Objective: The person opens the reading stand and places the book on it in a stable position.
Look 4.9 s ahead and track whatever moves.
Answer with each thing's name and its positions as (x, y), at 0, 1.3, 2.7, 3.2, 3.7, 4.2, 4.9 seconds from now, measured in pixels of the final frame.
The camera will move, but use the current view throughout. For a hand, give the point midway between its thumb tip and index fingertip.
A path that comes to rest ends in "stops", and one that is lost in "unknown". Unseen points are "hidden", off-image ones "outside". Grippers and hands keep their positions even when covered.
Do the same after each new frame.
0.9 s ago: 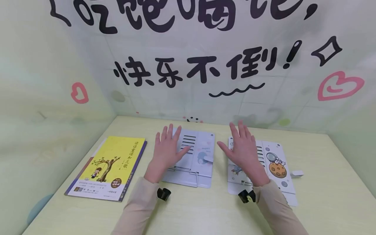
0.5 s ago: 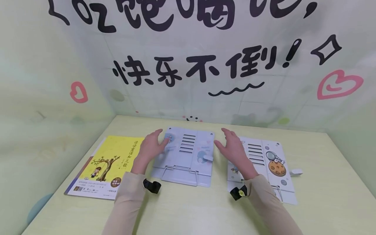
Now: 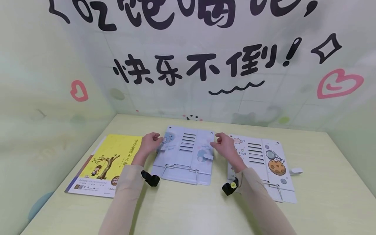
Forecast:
left hand: (156, 136) (160, 158) (160, 169) (160, 169) (159, 170) (158, 171) (156, 174)
right hand: (208, 139) (195, 165) (192, 176) (192, 176) (190, 178) stops

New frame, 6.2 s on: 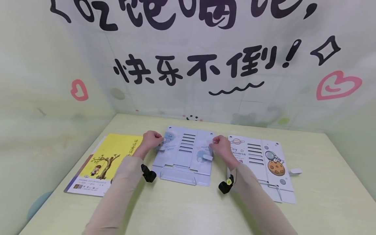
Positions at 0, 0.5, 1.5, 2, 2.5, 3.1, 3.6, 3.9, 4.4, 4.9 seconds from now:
left hand: (157, 139) (159, 138) (156, 133) (152, 133) (148, 135) (141, 128) (142, 123) (143, 123) (148, 119) (153, 115)
right hand: (206, 143) (208, 142) (208, 136) (209, 136) (209, 141) (208, 145) (208, 147) (208, 148) (206, 155) (200, 165)

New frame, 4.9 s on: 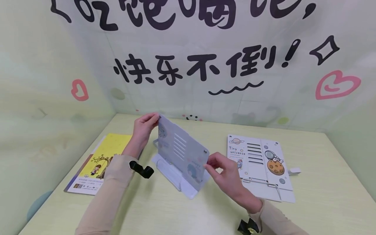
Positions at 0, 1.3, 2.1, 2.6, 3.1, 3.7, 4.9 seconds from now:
light blue folding reading stand: (179, 155) (175, 156) (171, 156) (169, 156) stops
left hand: (153, 114) (166, 110) (170, 111) (160, 132) (164, 153) (160, 153) (158, 153)
right hand: (200, 164) (174, 175) (162, 174) (160, 173) (158, 172) (174, 169) (186, 173)

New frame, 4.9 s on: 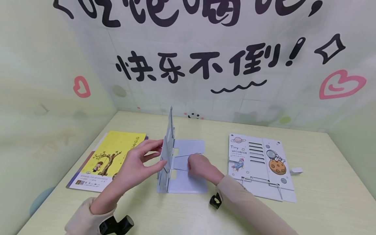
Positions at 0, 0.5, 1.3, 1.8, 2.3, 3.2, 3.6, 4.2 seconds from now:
light blue folding reading stand: (169, 153) (169, 153) (178, 152) (186, 149) (189, 149) (191, 152) (189, 154) (188, 153)
left hand: (161, 151) (161, 151) (178, 153) (193, 157) (202, 161) (202, 154) (182, 123) (187, 125)
right hand: (187, 171) (188, 169) (194, 166) (194, 165) (197, 164) (197, 163) (198, 170) (191, 181)

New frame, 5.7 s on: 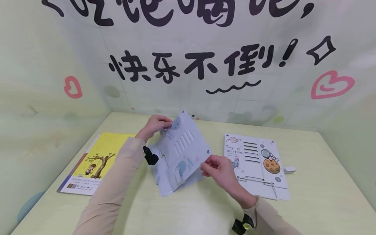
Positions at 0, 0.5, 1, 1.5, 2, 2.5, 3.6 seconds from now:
left hand: (167, 123) (158, 123) (152, 127) (150, 130) (148, 133) (147, 134) (143, 134)
right hand: (196, 166) (201, 154) (205, 143) (206, 136) (205, 133) (205, 133) (208, 129)

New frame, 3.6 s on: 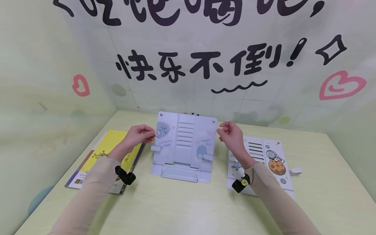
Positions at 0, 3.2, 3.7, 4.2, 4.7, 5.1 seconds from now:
yellow book with tree illustration: (109, 159) (112, 160) (111, 158) (111, 148) (129, 126) (151, 112)
right hand: (213, 129) (125, 162) (122, 158) (123, 149) (149, 131) (174, 118)

